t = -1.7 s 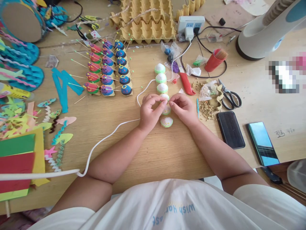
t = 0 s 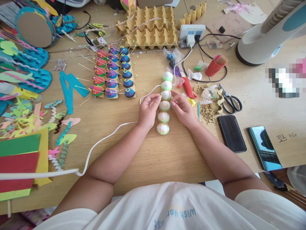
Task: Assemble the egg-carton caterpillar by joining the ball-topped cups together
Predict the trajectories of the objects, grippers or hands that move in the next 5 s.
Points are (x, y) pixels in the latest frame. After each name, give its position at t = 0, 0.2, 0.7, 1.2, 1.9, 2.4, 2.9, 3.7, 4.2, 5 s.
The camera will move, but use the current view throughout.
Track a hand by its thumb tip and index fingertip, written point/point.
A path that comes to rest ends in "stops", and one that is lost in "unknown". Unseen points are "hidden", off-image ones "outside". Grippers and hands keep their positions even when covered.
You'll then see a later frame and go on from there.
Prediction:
egg-carton strip with white and green tops: (165, 103) (168, 102) (168, 111) stops
small piece of yellow clay: (160, 96) (161, 95) (163, 99) (162, 99) (168, 100) (170, 102) (171, 102) (172, 102) stops
left hand: (161, 95)/(159, 97) (161, 97)/(159, 97) (164, 97)/(162, 100) (163, 98)/(161, 100) (164, 100)/(164, 101) (167, 102)/(165, 104) (170, 104)/(167, 105) (159, 105)/(164, 102) stops
right hand: (170, 102)/(171, 104) (175, 100)/(174, 101) (174, 100)/(174, 102) (174, 100)/(174, 101) (174, 97)/(174, 99) (173, 97)/(173, 100) (173, 97)/(173, 100) (176, 95)/(177, 97) (180, 95)/(178, 96) (178, 95)/(174, 94)

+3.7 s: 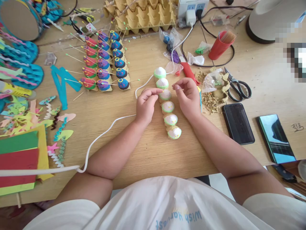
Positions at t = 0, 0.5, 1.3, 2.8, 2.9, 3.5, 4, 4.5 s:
right hand: (174, 82)/(175, 85) (177, 82)/(176, 85) (176, 82)/(173, 82) (180, 79)/(181, 86) (179, 79)/(181, 83) (178, 80)/(179, 83) (165, 90)/(170, 92) (165, 90)/(168, 93)

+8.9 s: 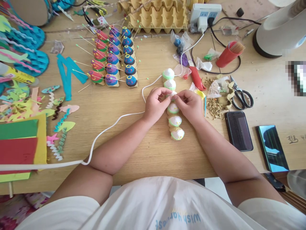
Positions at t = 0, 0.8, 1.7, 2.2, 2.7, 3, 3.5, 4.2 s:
left hand: (171, 95)/(170, 93) (167, 93)/(169, 91) (168, 93)/(170, 91) (168, 93)/(170, 91) (168, 92)/(169, 91) (168, 92)/(169, 91) (165, 89)/(167, 88) (164, 91)/(165, 84)
right hand: (171, 95)/(176, 101) (175, 92)/(176, 93) (172, 93)/(174, 93) (179, 91)/(179, 88) (191, 81)/(187, 81) (187, 83)/(185, 92) (185, 86)/(184, 94) (183, 87)/(181, 88)

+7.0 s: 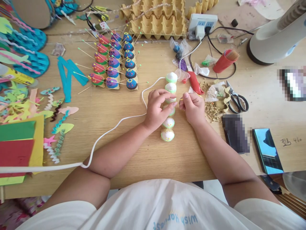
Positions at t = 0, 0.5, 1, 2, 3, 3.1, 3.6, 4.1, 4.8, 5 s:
small piece of yellow clay: (181, 100) (178, 103) (176, 100) (181, 98) (175, 96) (175, 96) (175, 96) (178, 98) (179, 101) (179, 101)
left hand: (177, 102)/(176, 97) (179, 104)/(178, 102) (175, 98)/(173, 100) (169, 94)/(171, 98) (171, 96)/(173, 98) (171, 96)/(173, 98) (171, 96)/(173, 99) (172, 97)/(173, 98) (178, 103)/(179, 101) (177, 101)/(176, 101)
right hand: (183, 91)/(181, 106) (180, 96)/(179, 111) (172, 102)/(171, 99) (182, 93)/(181, 101) (178, 96)/(178, 98) (179, 95)/(177, 100) (180, 94)/(178, 99) (182, 91)/(179, 103) (181, 94)/(178, 108) (185, 94)/(176, 107)

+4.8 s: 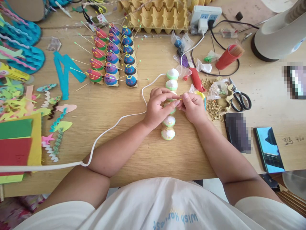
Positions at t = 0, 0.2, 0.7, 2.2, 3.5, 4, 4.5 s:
left hand: (180, 100)/(180, 98) (179, 99)/(178, 98) (175, 95)/(174, 98) (179, 101)/(179, 96) stops
right hand: (183, 91)/(179, 106) (187, 91)/(178, 104) (175, 98)/(175, 97) (180, 95)/(178, 100) (178, 97)/(176, 99) (179, 96)/(179, 99) (179, 96)/(178, 101)

